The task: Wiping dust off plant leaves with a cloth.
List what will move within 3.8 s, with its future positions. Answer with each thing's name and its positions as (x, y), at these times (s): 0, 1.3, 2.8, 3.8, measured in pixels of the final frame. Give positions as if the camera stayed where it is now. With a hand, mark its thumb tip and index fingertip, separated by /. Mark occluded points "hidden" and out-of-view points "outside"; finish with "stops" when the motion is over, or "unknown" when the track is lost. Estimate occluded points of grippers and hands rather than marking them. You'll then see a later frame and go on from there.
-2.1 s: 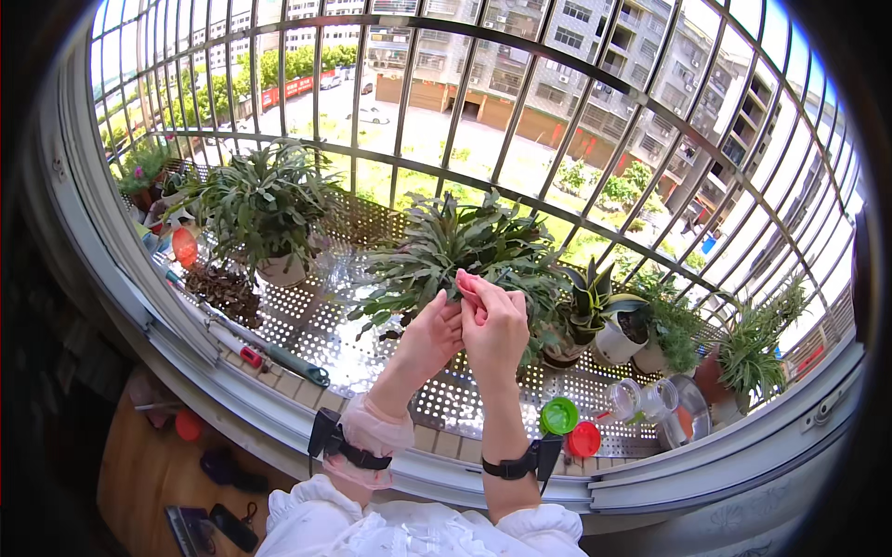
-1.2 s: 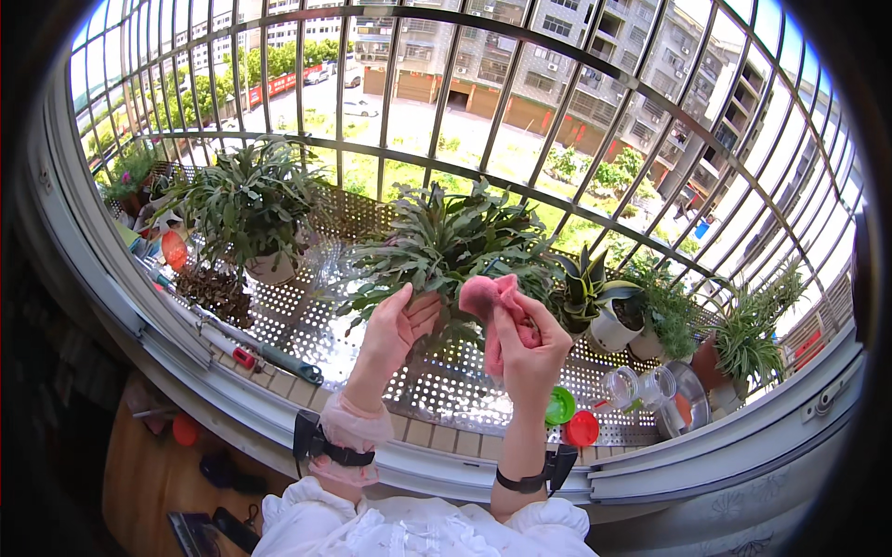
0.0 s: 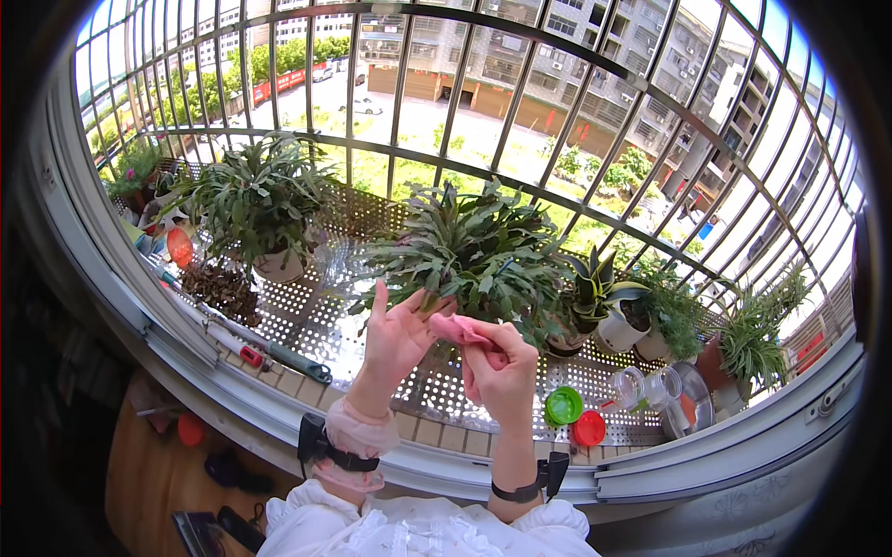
pink cloth: (463, 334) (430, 276) (400, 278) (385, 265)
left hand: (374, 279)/(442, 283) (364, 254)/(435, 262) (345, 254)/(419, 257) (349, 248)/(399, 252)
right hand: (472, 347)/(464, 319) (434, 305)/(437, 272) (409, 306)/(408, 273) (398, 278)/(392, 268)

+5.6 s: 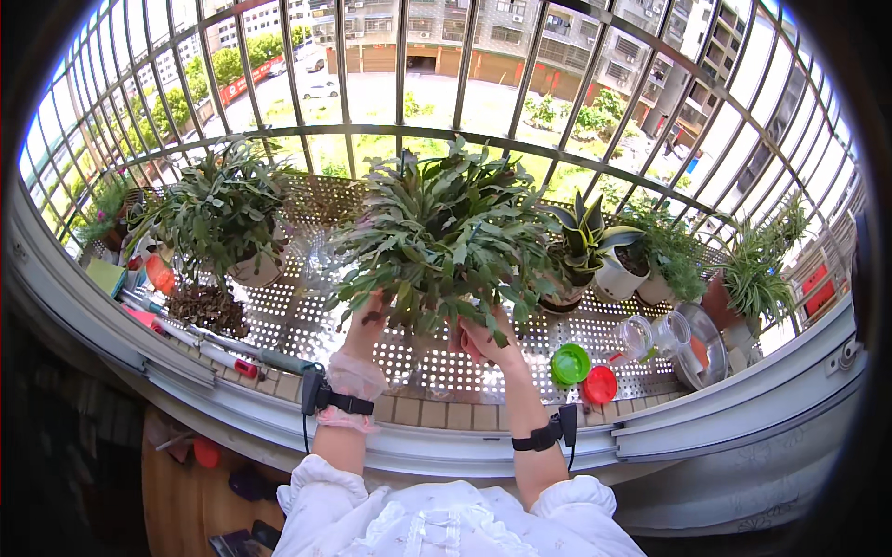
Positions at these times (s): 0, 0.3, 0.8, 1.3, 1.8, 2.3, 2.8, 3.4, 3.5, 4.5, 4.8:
pink cloth: (460, 338) (470, 341) (468, 351) (490, 350) (487, 349) (521, 383) (452, 327) (403, 389) (403, 391) (419, 349) (412, 379)
left hand: (372, 297)/(380, 284) (375, 297)/(381, 290) (378, 314)/(385, 298) (385, 313)/(392, 300) (398, 322)/(401, 310) (359, 334)/(384, 328) (371, 325)/(422, 314) (352, 330)/(409, 317) (352, 330)/(406, 317) (354, 329)/(418, 324) (357, 323)/(423, 315)
right hand: (460, 314)/(460, 310) (470, 320)/(468, 310) (458, 328)/(456, 317) (503, 319)/(496, 317) (511, 312)/(494, 319) (524, 369)/(523, 362) (442, 327)/(445, 310) (413, 403)/(405, 378) (411, 409)/(402, 385) (418, 382)/(411, 361) (414, 406)/(406, 390)

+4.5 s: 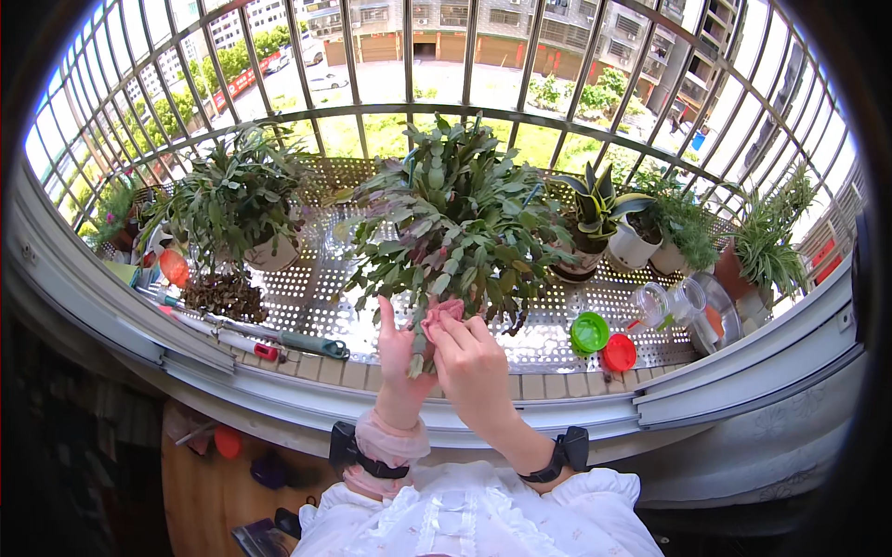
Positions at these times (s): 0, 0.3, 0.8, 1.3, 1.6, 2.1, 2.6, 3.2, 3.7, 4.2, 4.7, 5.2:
pink cloth: (443, 316) (438, 346) (407, 278) (414, 342) (415, 368) (413, 259) (394, 291) (412, 271) (397, 348) (512, 282) (474, 266) hidden
left hand: (376, 301)/(440, 292) (379, 293)/(445, 282) (365, 294)/(427, 282) (362, 286)/(435, 272) (369, 289)/(437, 280) (368, 282)/(427, 271) (360, 293)/(403, 278) (362, 291)/(405, 268) (357, 293)/(418, 279) (422, 308)/(448, 295) (422, 289)/(453, 273) (432, 282)/(460, 271)
right hand: (443, 350)/(436, 328) (440, 373)/(432, 357) (417, 297)/(411, 281) (419, 373)/(410, 354) (426, 392)/(412, 375) (423, 272)/(420, 253) (406, 316)/(394, 291) (419, 294)/(414, 271) (402, 356)/(393, 340) (517, 288)/(514, 271) (475, 274)/(472, 263) (476, 270)/(473, 271)

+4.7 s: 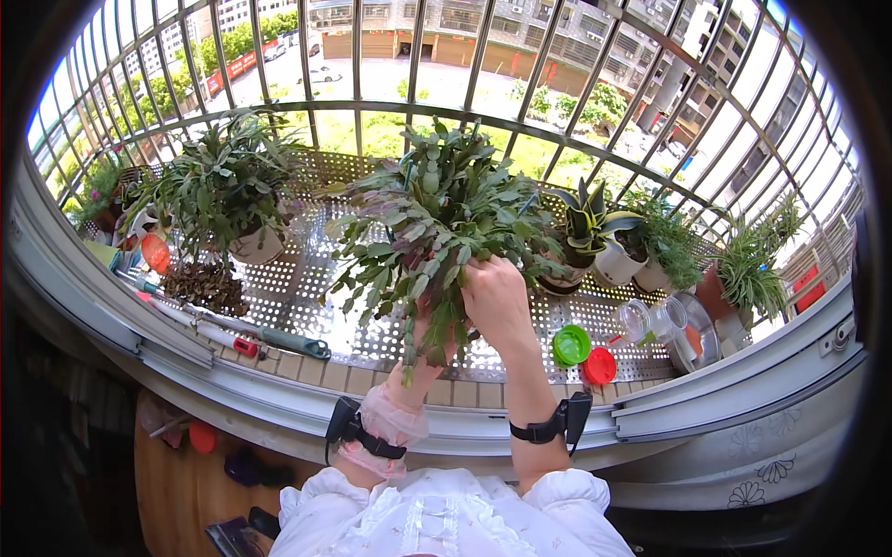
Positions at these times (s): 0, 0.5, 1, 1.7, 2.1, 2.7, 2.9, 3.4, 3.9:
pink cloth: (467, 274) hidden hidden (516, 310) (507, 309) (489, 304) (387, 254) (376, 290) (390, 237)
left hand: (413, 293)/(444, 279) (423, 287)/(451, 278) (418, 309)/(445, 296) (411, 315)/(438, 299) (412, 315)/(441, 299) (392, 314)/(411, 302) (359, 298)/(384, 283) (335, 285)/(384, 277) (332, 278)/(388, 264)
right hand: (467, 282)/(465, 271) (468, 278)/(465, 279) (485, 283)/(489, 279) (522, 319)/(509, 304) (468, 302)/(463, 290) (492, 320)/(485, 299) (400, 284)/(393, 261) (380, 324)/(377, 298) (391, 276)/(386, 252)

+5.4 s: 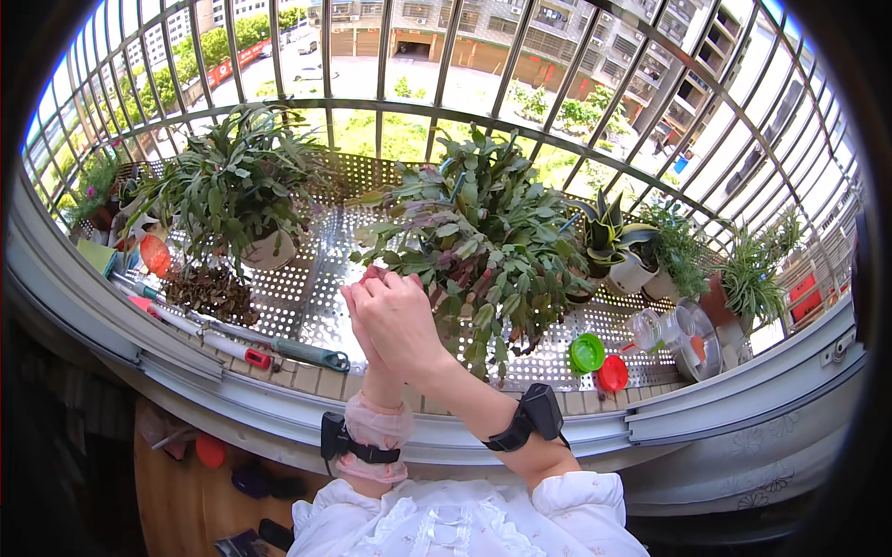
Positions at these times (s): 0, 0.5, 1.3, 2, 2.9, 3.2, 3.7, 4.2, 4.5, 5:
pink cloth: (372, 276) (432, 231) (427, 255) (402, 254) (398, 239) (350, 262) (427, 300) (530, 331) (394, 320) (497, 310)
left hand: (338, 295)/(385, 262) (347, 290)/(408, 274) (348, 292)/(402, 277) (332, 286)/(381, 265) (328, 282)/(373, 253) (318, 290)/(369, 262) (321, 302)/(355, 279) (289, 316)/(316, 283) (315, 339)/(357, 235) (396, 309)/(414, 287)
right hand: (357, 293)/(365, 289) (439, 256)/(437, 246) (427, 284)/(429, 278) (402, 284)/(402, 270) (398, 266)/(392, 245) (352, 291)/(348, 271) (428, 312)/(417, 281) (529, 329)/(528, 308) (415, 339)/(415, 320) (506, 296)/(506, 280)

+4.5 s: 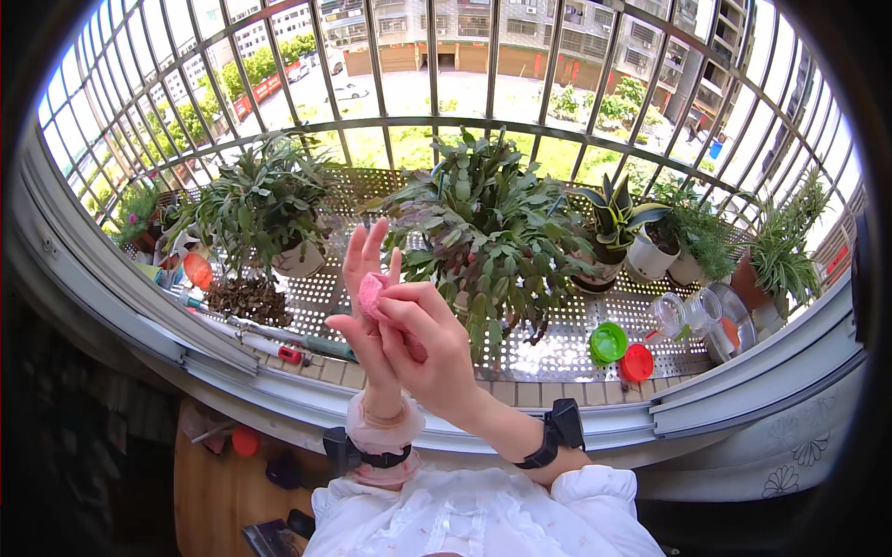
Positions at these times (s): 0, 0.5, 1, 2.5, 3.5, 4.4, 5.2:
pink cloth: (379, 299) (477, 290) (537, 301) (614, 323) (590, 333) (538, 94) (525, 89)
left hand: (312, 314)/(352, 233) (386, 293)/(404, 274) (517, 327)/(514, 298) (548, 365)/(558, 320) (458, 433)/(464, 427) (421, 391)/(426, 388) (411, 389)/(417, 384)
right hand: (401, 317)/(396, 298) (485, 277)/(485, 262) (559, 284)/(571, 251) (616, 318)/(612, 298) (594, 342)/(592, 329) (546, 87)/(555, 69) (536, 78)/(525, 89)

